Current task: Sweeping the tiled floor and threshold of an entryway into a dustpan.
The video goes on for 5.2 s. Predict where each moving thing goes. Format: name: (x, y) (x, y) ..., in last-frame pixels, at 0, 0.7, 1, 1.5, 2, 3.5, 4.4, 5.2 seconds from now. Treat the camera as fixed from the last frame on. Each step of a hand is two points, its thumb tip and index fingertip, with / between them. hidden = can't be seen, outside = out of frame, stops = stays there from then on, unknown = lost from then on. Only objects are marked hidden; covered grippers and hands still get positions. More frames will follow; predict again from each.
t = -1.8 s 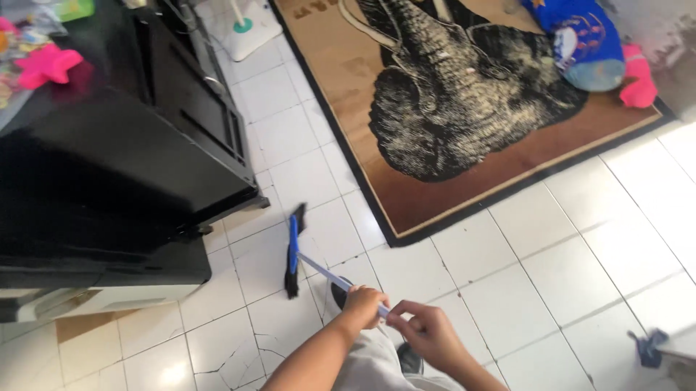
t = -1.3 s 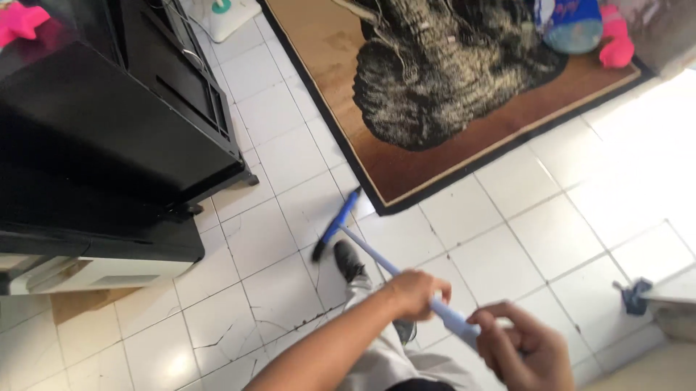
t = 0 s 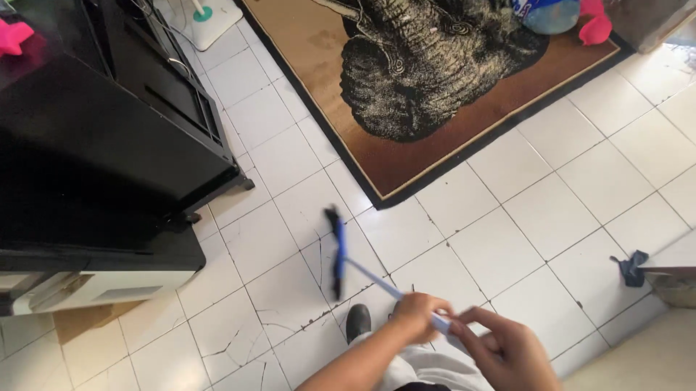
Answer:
blue broom with black bristles: (375, 280) (311, 322) (332, 305) (265, 324) (295, 295) (450, 277) (539, 252) (480, 276)
left hand: (446, 334)/(450, 322) (382, 355)/(392, 341) (391, 355)/(406, 347) (337, 355)/(349, 347) (354, 337)/(363, 324) (498, 314)/(512, 306) (577, 320)/(584, 309) (521, 318)/(530, 303)
right hand: (455, 334)/(455, 330) (385, 368)/(378, 363) (365, 388)/(367, 390) (334, 375)/(336, 372) (279, 370)/(289, 364) (545, 320)/(543, 313) (629, 325)/(630, 318) (582, 315)/(580, 315)

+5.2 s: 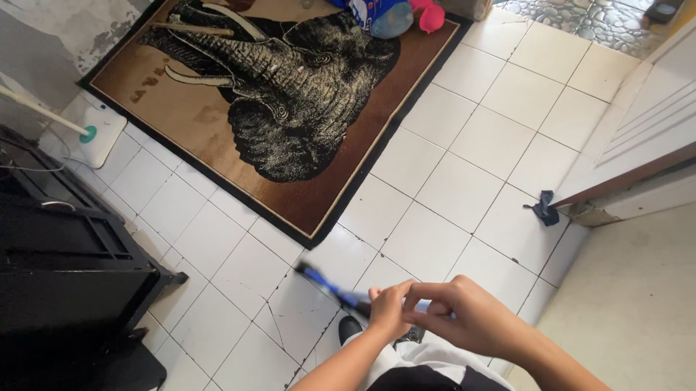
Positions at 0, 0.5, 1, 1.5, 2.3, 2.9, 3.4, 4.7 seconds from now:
blue broom with black bristles: (353, 299) (435, 228) (383, 277) (452, 222) (458, 123) (444, 157) (462, 228) (508, 298)
left hand: (419, 310)/(422, 292) (489, 269)/(500, 266) (441, 298)/(446, 287) (509, 293)/(494, 257) (456, 199)/(460, 193) (419, 223)/(439, 223) (436, 295)/(450, 298) outside
right hand: (409, 318)/(412, 316) (490, 351)/(491, 340) (449, 310)/(447, 300) (483, 320)/(488, 316) (404, 187)/(413, 190) (425, 238)/(426, 240) (456, 341)/(454, 342) outside

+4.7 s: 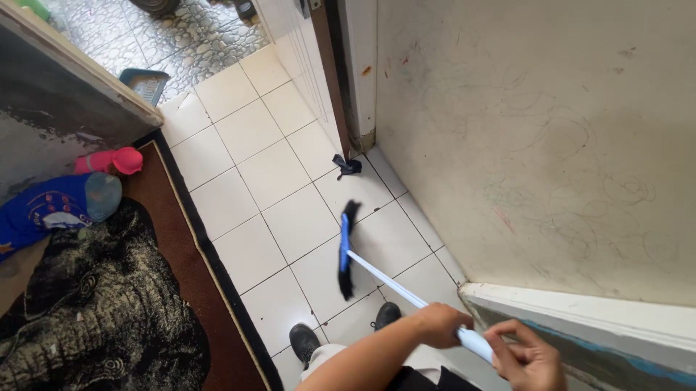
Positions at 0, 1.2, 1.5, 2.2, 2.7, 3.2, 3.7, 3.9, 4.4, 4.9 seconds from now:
blue broom with black bristles: (386, 280) (375, 255) (355, 268) (324, 249) (326, 222) (225, 156) (192, 158) (167, 138) (180, 157) (101, 101)
left hand: (464, 340)/(468, 326) (465, 316)/(475, 307) (411, 309)/(423, 305) (378, 294)/(390, 287) (380, 269)/(394, 263) (285, 205)/(299, 201) (253, 195)/(261, 192) (238, 178)/(243, 170) (218, 179)/(224, 175) (181, 105)/(174, 100)
right hand: (490, 334)/(493, 333) (531, 318)/(527, 315) (435, 307)/(436, 307) (395, 289)/(398, 290) (423, 272)/(423, 266) (301, 190)/(305, 194) (230, 177)/(234, 180) (219, 154)/(223, 156) (130, 109)/(133, 108) (74, 57)/(91, 56)

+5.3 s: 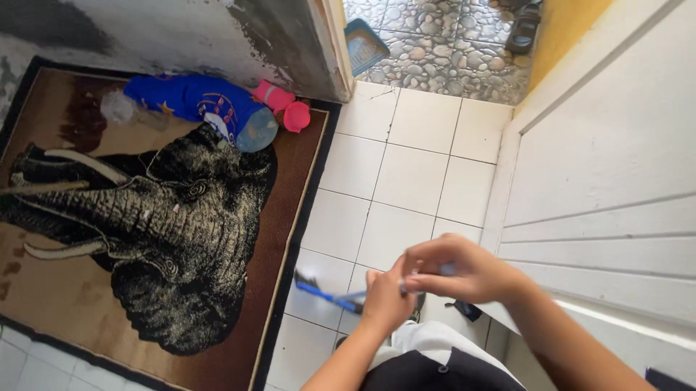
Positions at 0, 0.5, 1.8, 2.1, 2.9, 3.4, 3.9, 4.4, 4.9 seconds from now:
blue broom with black bristles: (350, 295) (357, 232) (323, 140) (313, 178) (353, 115) (357, 140) (355, 122) (369, 29) (380, 1)
left hand: (410, 292)/(412, 261) (407, 225)/(411, 220) (380, 194)/(385, 187) (360, 229)/(372, 220) (415, 190)/(410, 182) (393, 198)/(405, 187) (382, 193)/(390, 180) (372, 123)/(375, 76) (408, 69)/(414, 58)
right hand: (403, 287)/(409, 289) (399, 244)/(414, 244) (327, 202)/(346, 209) (316, 212)/(333, 214) (372, 203)/(378, 206) (400, 181)/(398, 187) (401, 174)/(397, 182) (410, 74)/(409, 82) (425, 34)/(423, 42)

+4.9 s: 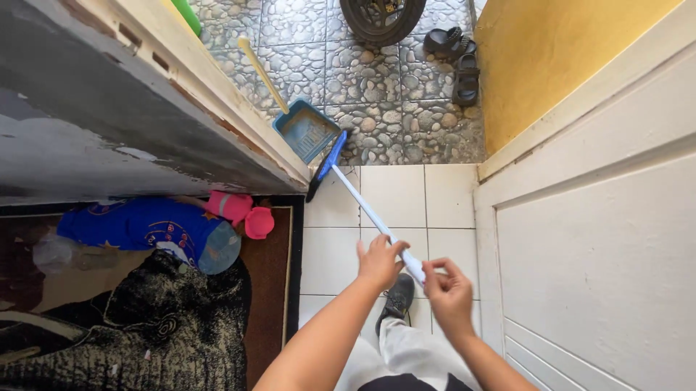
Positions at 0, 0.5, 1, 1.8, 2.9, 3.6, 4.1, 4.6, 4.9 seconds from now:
blue broom with black bristles: (362, 202) (463, 245) (368, 184) (428, 177) (383, 167) (401, 188) (439, 160) (461, 134) (411, 117)
left hand: (406, 262)/(409, 245) (527, 328)/(531, 324) (418, 260)/(432, 259) (485, 263)/(499, 264) (410, 240)/(421, 242) (442, 262)/(452, 261) (473, 233)/(484, 234) (527, 202)/(532, 197) (458, 177)/(465, 174)
right hand: (425, 268)/(424, 273) (545, 333)/(553, 333) (450, 270)/(451, 273) (537, 300)/(538, 301) (439, 249)/(437, 251) (485, 257)/(479, 262) (528, 233)/(519, 236) (595, 183)/(584, 191) (507, 152)/(501, 161)

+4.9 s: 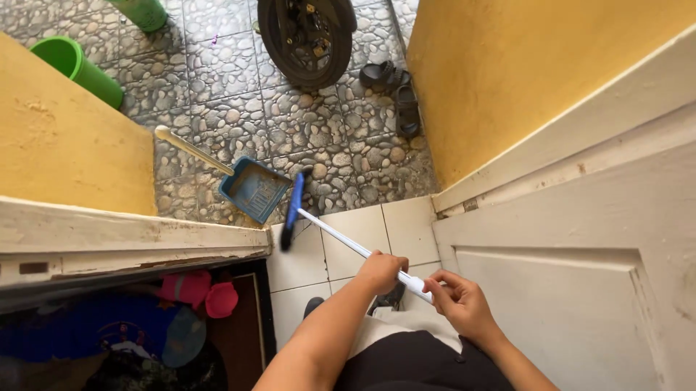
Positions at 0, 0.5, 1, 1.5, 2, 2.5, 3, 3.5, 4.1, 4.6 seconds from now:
blue broom with black bristles: (337, 235) (341, 231) (412, 181) (344, 150) (317, 135) (286, 135) (233, 109) (239, 121) (255, 123) (350, 79)
left hand: (399, 282)/(406, 277) (404, 278)/(414, 273) (465, 225)/(475, 220) (417, 189)/(432, 186) (378, 175)/(394, 168) (336, 187)/(345, 184) (302, 145)/(308, 143) (299, 161)/(305, 157) (320, 156)/(324, 154) (402, 114)/(411, 103)
right hand: (433, 287)/(430, 295) (434, 283)/(430, 289) (471, 226)/(468, 230) (460, 167)/(457, 175) (406, 149)/(406, 157) (343, 162)/(341, 171) (299, 117)/(300, 124) (286, 131)/(286, 138) (308, 131)/(308, 138) (377, 96)/(379, 96)

